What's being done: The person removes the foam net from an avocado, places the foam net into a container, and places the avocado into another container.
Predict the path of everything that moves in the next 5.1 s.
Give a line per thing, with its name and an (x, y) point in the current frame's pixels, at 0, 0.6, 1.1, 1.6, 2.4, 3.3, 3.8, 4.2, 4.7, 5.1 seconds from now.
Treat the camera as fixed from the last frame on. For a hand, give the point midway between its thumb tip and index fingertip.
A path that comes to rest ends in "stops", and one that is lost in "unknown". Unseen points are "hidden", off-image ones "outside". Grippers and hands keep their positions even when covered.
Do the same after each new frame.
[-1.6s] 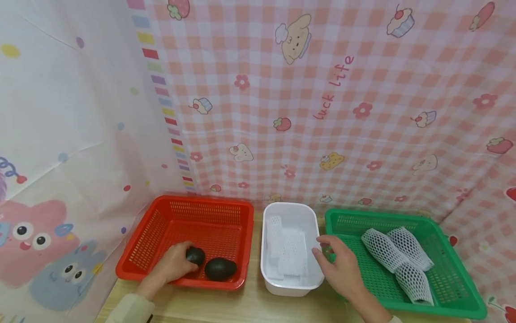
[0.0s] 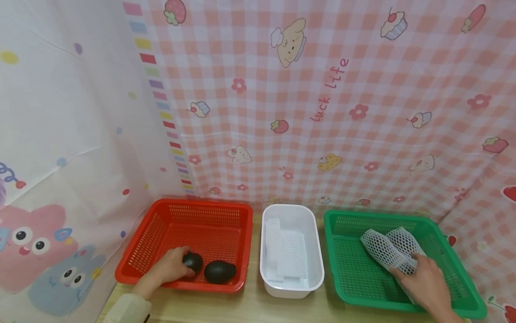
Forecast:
white foam net: (408, 272) (407, 274) (407, 274) (408, 271) (410, 265) (409, 256) (402, 254) (388, 256) (370, 264) (356, 272)
dark avocado: (409, 273) (408, 274) (408, 274) (410, 271) (413, 266) (413, 259) (406, 256) (392, 259) (373, 266) (359, 275)
left hand: (196, 258) (195, 259) (195, 258) (194, 257) (193, 258) (192, 248) (196, 240) (201, 241) (209, 244) (218, 247)
right hand: (394, 255) (398, 269) (401, 270) unknown

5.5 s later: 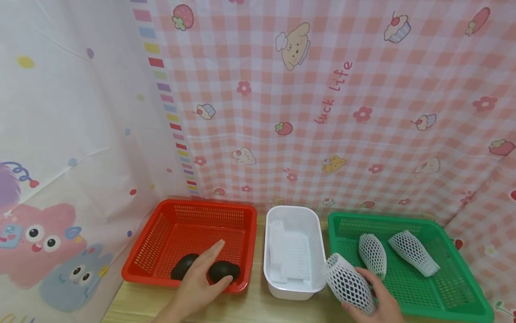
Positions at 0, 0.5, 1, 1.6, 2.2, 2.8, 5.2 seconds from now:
white foam net: (349, 284) (331, 298) (316, 308) (300, 313) (292, 315) (293, 317) hidden
dark avocado: (352, 286) (333, 300) (319, 310) (303, 316) (296, 318) (294, 318) (282, 319)
left hand: (229, 255) (242, 270) (255, 285) (271, 305) (274, 310) (274, 314) (290, 317)
right hand: (343, 278) (324, 291) (315, 301) (300, 309) (291, 313) (294, 313) unknown

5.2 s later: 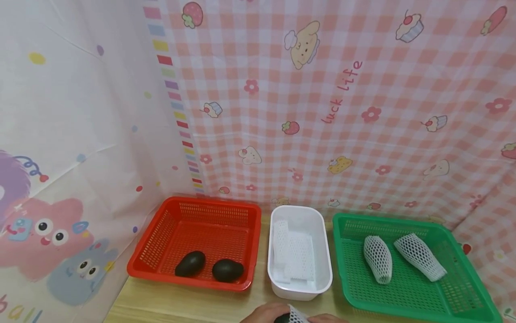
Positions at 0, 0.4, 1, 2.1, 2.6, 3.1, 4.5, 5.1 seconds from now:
white foam net: hidden hidden (307, 314) hidden hidden hidden (331, 267) (320, 255)
dark avocado: (285, 319) (281, 317) (277, 315) (255, 303) (241, 284) (230, 266) (221, 242) (222, 244)
left hand: (293, 317) (288, 316) (279, 312) (258, 298) (243, 281) (233, 264) (224, 237) (226, 240)

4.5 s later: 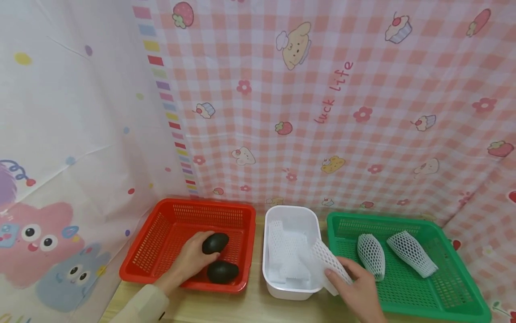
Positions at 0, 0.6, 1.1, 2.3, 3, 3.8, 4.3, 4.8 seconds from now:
white foam net: (326, 266) (314, 254) (308, 244) (291, 254) stops
right hand: (323, 260) (314, 248) (308, 240) (304, 229) (338, 226) (357, 240) (365, 246) unknown

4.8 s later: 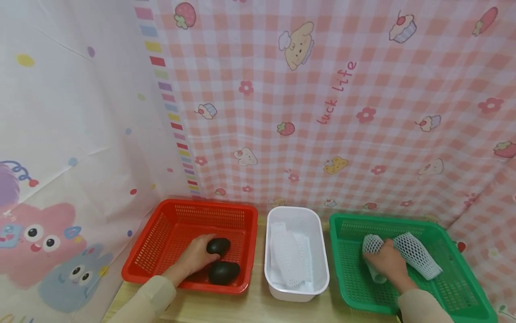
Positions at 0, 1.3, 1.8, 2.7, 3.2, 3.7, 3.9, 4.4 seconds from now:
white foam net: hidden (372, 243) (367, 251) (343, 281) (323, 301) (307, 311) (301, 315) (294, 318)
dark avocado: hidden (373, 241) (367, 250) (343, 281) (326, 302) (310, 313) (304, 317) (297, 319)
left hand: (219, 242) (217, 238) (222, 242) (238, 257) (248, 272) (261, 290) (265, 295) (271, 305)

